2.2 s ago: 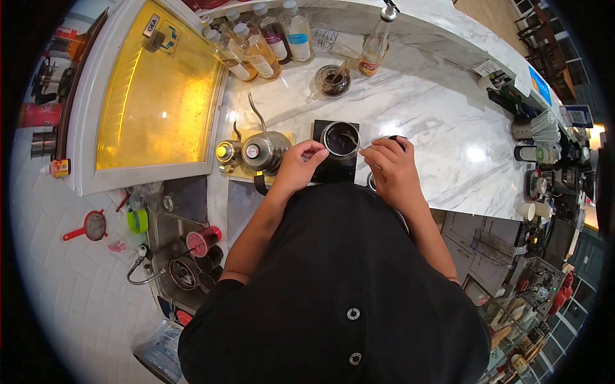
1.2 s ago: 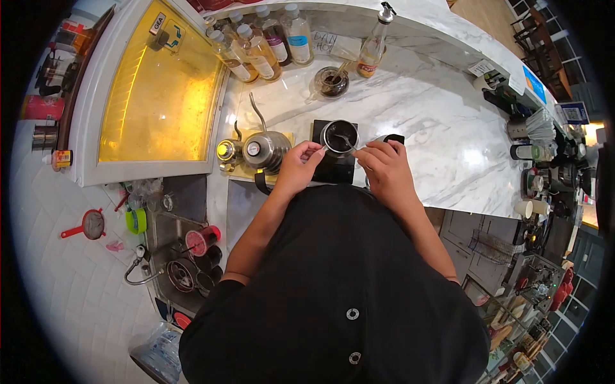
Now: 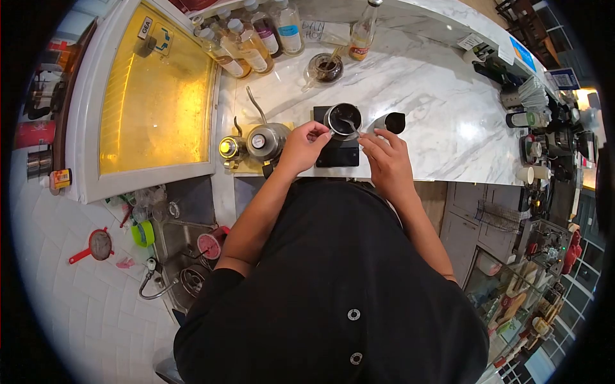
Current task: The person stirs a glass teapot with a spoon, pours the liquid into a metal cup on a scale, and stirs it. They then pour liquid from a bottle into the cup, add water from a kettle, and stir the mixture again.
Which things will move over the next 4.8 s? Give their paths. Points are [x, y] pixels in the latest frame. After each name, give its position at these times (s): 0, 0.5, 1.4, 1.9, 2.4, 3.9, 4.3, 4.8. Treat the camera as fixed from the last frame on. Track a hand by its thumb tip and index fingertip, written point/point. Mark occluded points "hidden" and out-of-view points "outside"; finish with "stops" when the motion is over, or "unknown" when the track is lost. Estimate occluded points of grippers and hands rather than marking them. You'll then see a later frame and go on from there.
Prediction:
metal spoon: [356, 130] [355, 131] [356, 129] [355, 129] [359, 128] [364, 124] [362, 121] [369, 123]
right hand: [367, 148]/[361, 137] [365, 153]/[359, 140] [364, 150]/[360, 137] [369, 147]/[363, 133] [372, 144]/[366, 132] [378, 138]/[372, 128] [376, 134]/[370, 124] [380, 138]/[375, 127]

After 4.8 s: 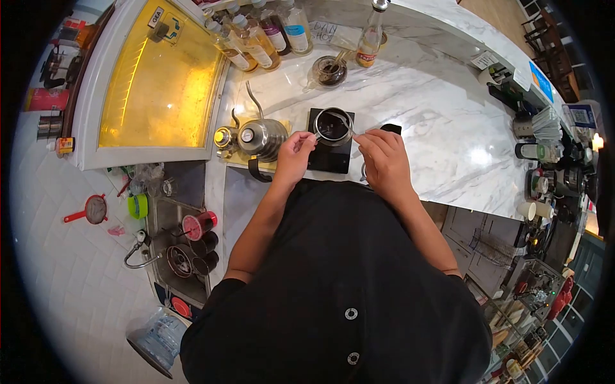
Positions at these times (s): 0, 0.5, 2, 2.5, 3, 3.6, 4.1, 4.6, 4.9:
metal spoon: [352, 131] [393, 139] [398, 149] stops
round metal lid: [365, 172] [365, 172] [373, 169] [365, 178] [358, 146] [334, 124] stops
left hand: [313, 134]/[315, 135] [312, 155]/[314, 152] [327, 181]/[328, 179] [311, 188]/[313, 185] [299, 183]/[301, 180] [285, 181]/[288, 175] [262, 180]/[264, 174] [218, 154]/[214, 150] [220, 151]/[222, 150]
right hand: [362, 148]/[357, 135] [416, 155]/[411, 143] [364, 185]/[375, 164] [369, 186]/[372, 170] [365, 159]/[364, 140] [340, 146]/[335, 122] [325, 155]/[324, 131] [251, 166]/[261, 161] [250, 165]/[262, 171]

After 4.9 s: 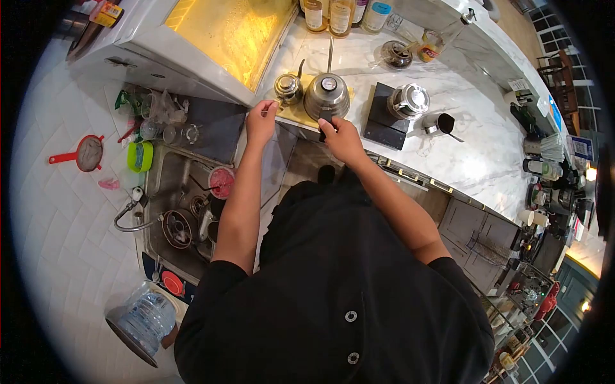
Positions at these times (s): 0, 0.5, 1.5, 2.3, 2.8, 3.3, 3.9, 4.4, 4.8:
clear glass syrup bottle: [437, 42] [437, 42] [437, 42] [437, 42] [437, 42] [440, 41] [461, 85] [485, 123] [490, 155]
silver and black pourer cap: [468, 16] [468, 16] [468, 16] [468, 16] [468, 16] [469, 18] [497, 71] [521, 120] [528, 135]
left hand: [275, 100]/[274, 101] [275, 101]/[274, 102] [373, 103]/[373, 97] [446, 117]/[443, 110] [431, 85]/[430, 78] [430, 76]/[430, 70] [450, 85]/[446, 79] [482, 107]/[480, 100] [493, 129]/[492, 115]
right hand: [320, 118]/[326, 129] [314, 120]/[320, 131] [416, 168]/[410, 167] [488, 111]/[482, 109] [456, 48]/[458, 46] [443, 32]/[451, 29] [466, 80]/[471, 74] [490, 115]/[496, 111] [497, 151]/[500, 143]

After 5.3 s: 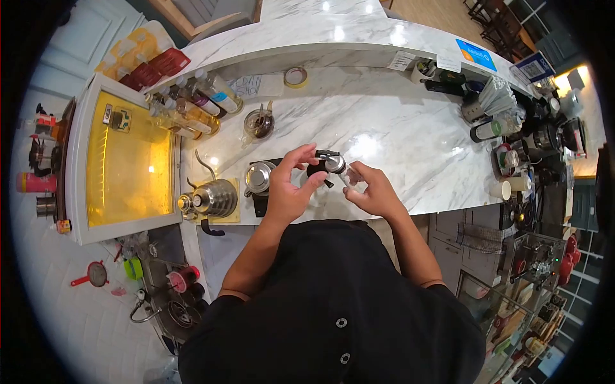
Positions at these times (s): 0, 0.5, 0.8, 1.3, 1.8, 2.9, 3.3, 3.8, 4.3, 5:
clear glass syrup bottle: [357, 183] [354, 169] [357, 169] [361, 169] [361, 175] [347, 128] [222, 191] [194, 171] [166, 144] [184, 146]
silver and black pourer cap: [332, 162] [325, 149] [326, 143] [321, 140] [313, 152] [220, 230] [176, 246] [148, 199] [166, 166] [183, 165]
left hand: [325, 172]/[313, 142] [330, 159]/[323, 134] [333, 154]/[325, 131] [330, 147]/[316, 129] [322, 158]/[304, 139] [248, 229]/[223, 214] [202, 243]/[186, 232] [162, 191]/[150, 187] [177, 164]/[170, 157] [191, 165]/[187, 162]
right hand: [348, 188]/[351, 175] [341, 176]/[346, 164] [345, 173]/[349, 158] [346, 169]/[351, 152] [344, 179]/[347, 160] [327, 129]/[339, 103] [209, 206]/[205, 170] [174, 182]/[173, 156] [149, 144]/[152, 130] [170, 150]/[176, 138]

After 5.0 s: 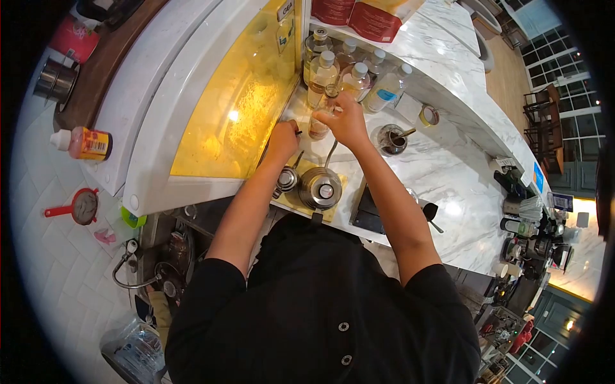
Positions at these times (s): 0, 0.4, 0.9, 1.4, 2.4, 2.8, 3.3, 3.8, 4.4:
round metal lid: [411, 196] [411, 196] [411, 196] [411, 196] [411, 196] [405, 202] [419, 206] [410, 243] [398, 232]
silver and black pourer cap: [297, 132] [301, 125] [301, 117] stops
left hand: [299, 135]/[295, 128] [301, 129]/[299, 121] [302, 133]/[296, 123] [308, 141]/[299, 128] [392, 218]/[388, 205] [387, 213]/[384, 205] [386, 213]/[383, 205] [382, 225]/[378, 212] [381, 246]/[379, 236]
right hand: [316, 113]/[330, 104] [318, 115]/[329, 102] [322, 115]/[334, 99] [348, 138]/[365, 112] [417, 227]/[433, 210] [403, 217]/[411, 192] [414, 221]/[426, 197] [404, 252]/[414, 234] [390, 240]/[400, 227]

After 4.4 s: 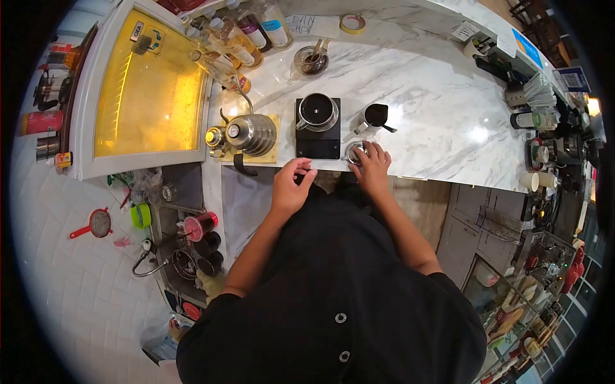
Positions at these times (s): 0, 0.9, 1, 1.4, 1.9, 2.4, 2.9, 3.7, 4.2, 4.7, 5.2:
large steel gooseneck kettle: [250, 133] [252, 133] [253, 134] [256, 140] [267, 175] [338, 186] [365, 182] [373, 166] [380, 170] [375, 173] [388, 170]
left hand: [313, 168]/[308, 157] [204, 138]/[205, 135] [205, 139]/[205, 135] [214, 141]/[214, 137] [229, 144]/[225, 138] [269, 140]/[263, 129] [284, 139]/[273, 118] [283, 138]/[274, 116] unknown
right hand: [352, 165]/[356, 146] [241, 171]/[245, 155] [240, 166]/[246, 152] [249, 169]/[254, 161] [279, 207]/[286, 188] [357, 225]/[365, 218] [377, 203]/[388, 192] [382, 182]/[388, 168] [390, 185]/[397, 172] [387, 188]/[393, 175] [400, 184]/[407, 171]

